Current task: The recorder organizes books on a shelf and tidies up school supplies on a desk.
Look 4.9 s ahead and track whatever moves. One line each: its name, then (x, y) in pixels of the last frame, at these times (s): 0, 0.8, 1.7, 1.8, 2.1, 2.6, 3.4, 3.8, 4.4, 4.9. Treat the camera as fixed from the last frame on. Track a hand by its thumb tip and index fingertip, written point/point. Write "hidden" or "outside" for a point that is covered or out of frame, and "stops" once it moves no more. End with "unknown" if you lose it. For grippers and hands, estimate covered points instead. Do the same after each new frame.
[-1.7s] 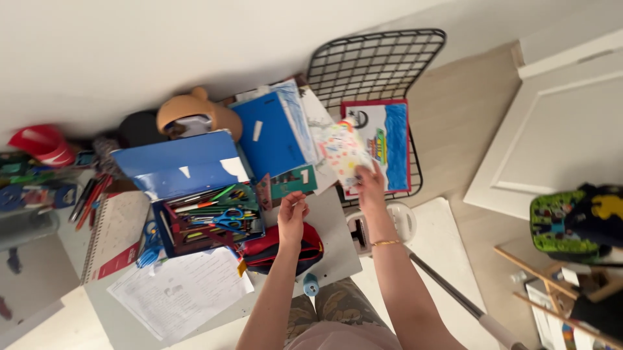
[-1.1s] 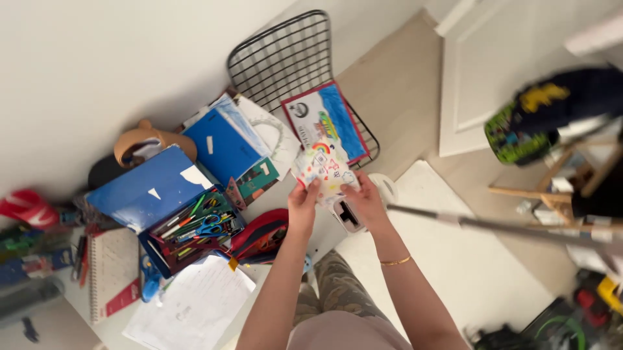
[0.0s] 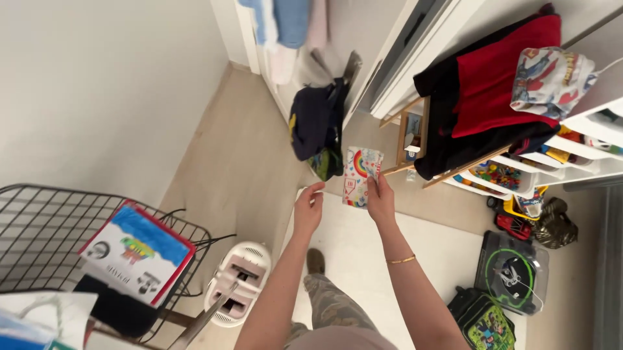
rainbow patterned packet: (361, 177) (321, 156) hidden hidden hidden hidden hidden hidden hidden hidden
left hand: (319, 194)/(322, 184) (323, 159)/(313, 158) (306, 227)/(304, 217) (300, 256)/(298, 244) outside/(252, 336) outside outside outside outside outside
right hand: (370, 178)/(367, 172) (337, 158)/(332, 147) (318, 220)/(313, 213) (305, 246)/(298, 241) outside outside outside/(102, 345) outside/(96, 349) outside outside

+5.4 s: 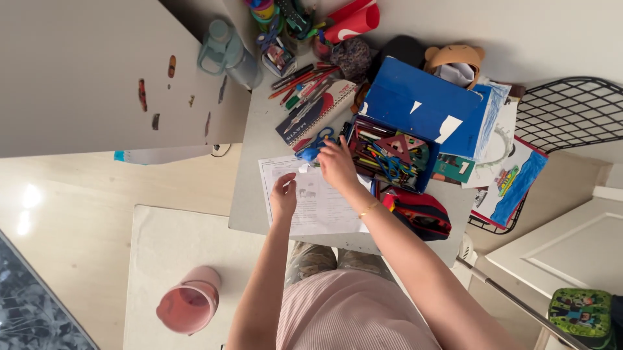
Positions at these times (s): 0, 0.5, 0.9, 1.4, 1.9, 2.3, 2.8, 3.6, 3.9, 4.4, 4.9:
blue deflated balloon: (309, 154) (328, 164) (319, 193) (332, 200) (334, 207) stops
black marker cap: hidden (291, 180) (291, 180) (291, 180) (291, 180) (295, 181) (290, 181) (292, 163) (345, 171) (408, 211) hidden
black marker: hidden (344, 135) (344, 135) (344, 135) (344, 135) (344, 135) (344, 135) (329, 159) (374, 201) (426, 225) (451, 235)
left hand: (292, 181)/(293, 175) (310, 168)/(319, 165) (314, 195)/(312, 189) (316, 204)/(320, 195) (294, 187)/(286, 180) (299, 187)/(293, 179) (291, 185)/(286, 178) (294, 168)/(294, 163) (343, 172)/(346, 169) (396, 202)/(397, 204) (419, 225)/(415, 213)
right hand: (323, 160)/(321, 161) (341, 170)/(340, 162) (334, 202)/(328, 192) (330, 201)/(331, 191) (330, 177)/(327, 167) (324, 173)/(321, 168) (329, 161)/(328, 151) (333, 152)/(336, 146) (370, 175)/(360, 175) (420, 223)/(420, 211) (454, 243)/(452, 234)

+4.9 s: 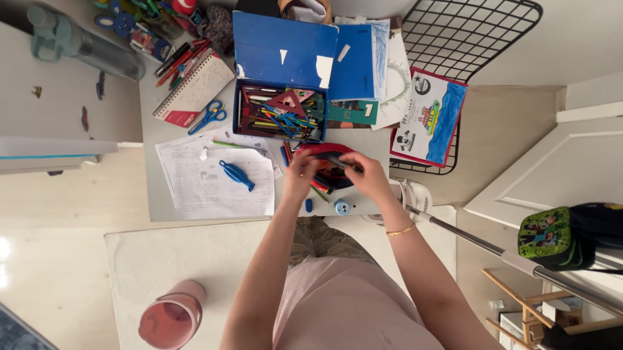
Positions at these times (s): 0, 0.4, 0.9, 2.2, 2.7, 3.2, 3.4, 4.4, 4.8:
black marker: (338, 161) (316, 171) (316, 171) hidden hidden hidden hidden hidden hidden
light blue pencil sharpener: (342, 207) (342, 207) (342, 207) (342, 207) (342, 207) (342, 207) (342, 207) (342, 207) (353, 195)
green pencil: (320, 193) (320, 193) (311, 179) (274, 113) (270, 117) stops
orange-brown pencil: (289, 153) (289, 153) (289, 153) (289, 153) (288, 154) (291, 153) (289, 154) (294, 124) (296, 131)
left hand: (316, 164)/(314, 155) (296, 188)/(293, 185) (289, 195)/(287, 192) (265, 162)/(265, 158) (266, 163)/(266, 158) (264, 165)/(264, 161) (265, 164)/(265, 160) (265, 153)/(267, 149) (295, 175)/(297, 170)
right hand: (346, 169)/(342, 161) (326, 191)/(324, 187) (313, 198)/(310, 189) (279, 128)/(285, 117) (289, 171)/(292, 154) (288, 157)/(293, 153) (286, 161)/(292, 154) (292, 123)/(288, 124) (354, 184)/(359, 179)

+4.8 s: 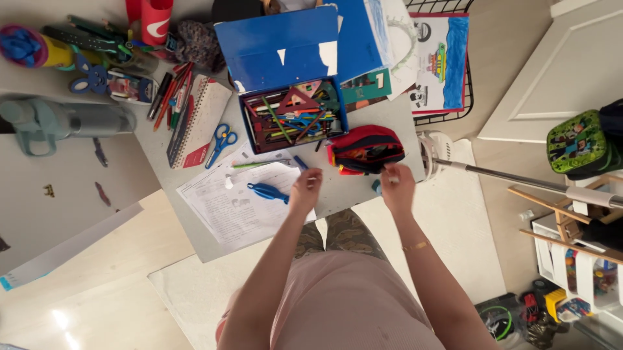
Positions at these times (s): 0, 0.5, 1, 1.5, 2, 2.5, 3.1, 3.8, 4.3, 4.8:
light blue pencil sharpener: (384, 183) (388, 180) (395, 183) (392, 197) (390, 192) (386, 195) (389, 200) (374, 154) (333, 30) (374, 15)
bear-shaped mini bin: (294, 5) (294, 5) (294, 5) (294, 5) (294, 5) (294, 5) (294, 5) (294, 5) (295, 19) (323, 16)
left hand: (320, 178)/(320, 172) (362, 176)/(362, 168) (386, 177)/(385, 169) (380, 190)/(377, 181) (375, 188)/(374, 177) (366, 191)/(370, 177) (370, 190)/(374, 174) (348, 146)/(367, 129) (281, 35)/(263, 2) (295, 8)/outside
right hand: (384, 173)/(388, 166) (386, 190)/(390, 173) (399, 200)/(399, 176) (403, 215)/(392, 191) (399, 211)/(393, 187) (398, 212)/(388, 185) (399, 216)/(391, 197) (361, 170)/(363, 142) (319, 44)/(329, 15) (354, 29)/outside

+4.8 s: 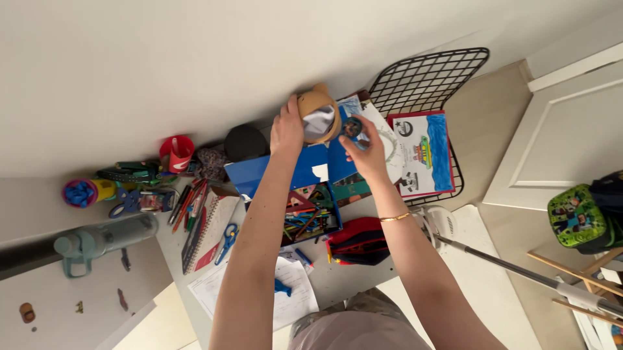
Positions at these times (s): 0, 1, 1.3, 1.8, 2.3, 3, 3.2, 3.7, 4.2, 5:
light blue pencil sharpener: (354, 130) (334, 278) (329, 309) (335, 302) (373, 273) (373, 264) (365, 263) (351, 280) (365, 296) (363, 285)
bear-shaped mini bin: (317, 117) (324, 283) (316, 301) (311, 298) (339, 281) (346, 286) (349, 294) (342, 318) stops
left hand: (294, 117)/(291, 95) (314, 268)/(293, 259) (304, 285)/(283, 277) (300, 284)/(280, 274) (327, 278)/(317, 260) (330, 284)/(326, 265) (340, 293)/(324, 272) (367, 298)/(347, 274) (380, 308)/(365, 288) (377, 295)/(361, 276)
right hand: (340, 139)/(352, 116) (342, 297)/(335, 277) (335, 328)/(327, 314) (336, 320)/(337, 303) (368, 290)/(380, 270) (371, 282)/(379, 261) (369, 282)/(369, 261) (386, 263)/(374, 257) (370, 286)/(354, 277) (364, 284)/(350, 260)

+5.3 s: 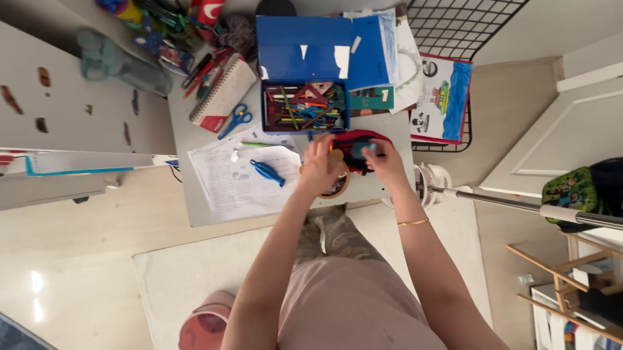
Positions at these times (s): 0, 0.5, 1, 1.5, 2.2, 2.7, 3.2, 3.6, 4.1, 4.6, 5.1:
bear-shaped mini bin: (331, 175) (330, 171) (331, 172) (332, 173) (325, 171) (325, 172) (316, 177) stops
red and navy pencil case: (360, 151) (360, 151) (360, 151) (367, 140) (388, 142) stops
light green pen: (258, 144) (258, 144) (258, 144) (258, 144) (258, 144) (258, 144) (258, 144) (257, 136) (251, 120) (274, 124) (352, 149)
white paper scrap: (235, 157) (235, 157) (235, 157) (235, 157) (235, 157) (235, 157) (235, 157) (235, 157) (233, 147) (265, 146) (336, 170)
short black pencil: (317, 137) (317, 137) (317, 137) (317, 137) (317, 137) (327, 141) (290, 111) hidden hidden hidden hidden
short blue marker: (308, 142) (308, 142) (308, 142) (308, 142) (311, 143) (304, 156) stops
red glue stick: hidden hidden (353, 163) (369, 156) (392, 146) stops
left hand: (342, 168)/(331, 136) (324, 186)/(317, 155) (337, 188)/(312, 163) (346, 180)/(310, 163) (336, 182)/(310, 158) (335, 182)/(308, 159) (286, 178)/(277, 170) (257, 172)/(255, 165) (234, 145)/(232, 141) (263, 151)/(260, 139) (282, 174)/(280, 166)
right hand: (364, 148)/(369, 141) (354, 178)/(350, 175) (355, 167)/(355, 157) (336, 150)/(327, 141) (318, 153)/(322, 151) (326, 141)/(328, 135) (294, 109)/(287, 108) (262, 137)/(265, 139) (245, 122)/(250, 116) (258, 139)/(261, 139) (340, 167)/(345, 165)

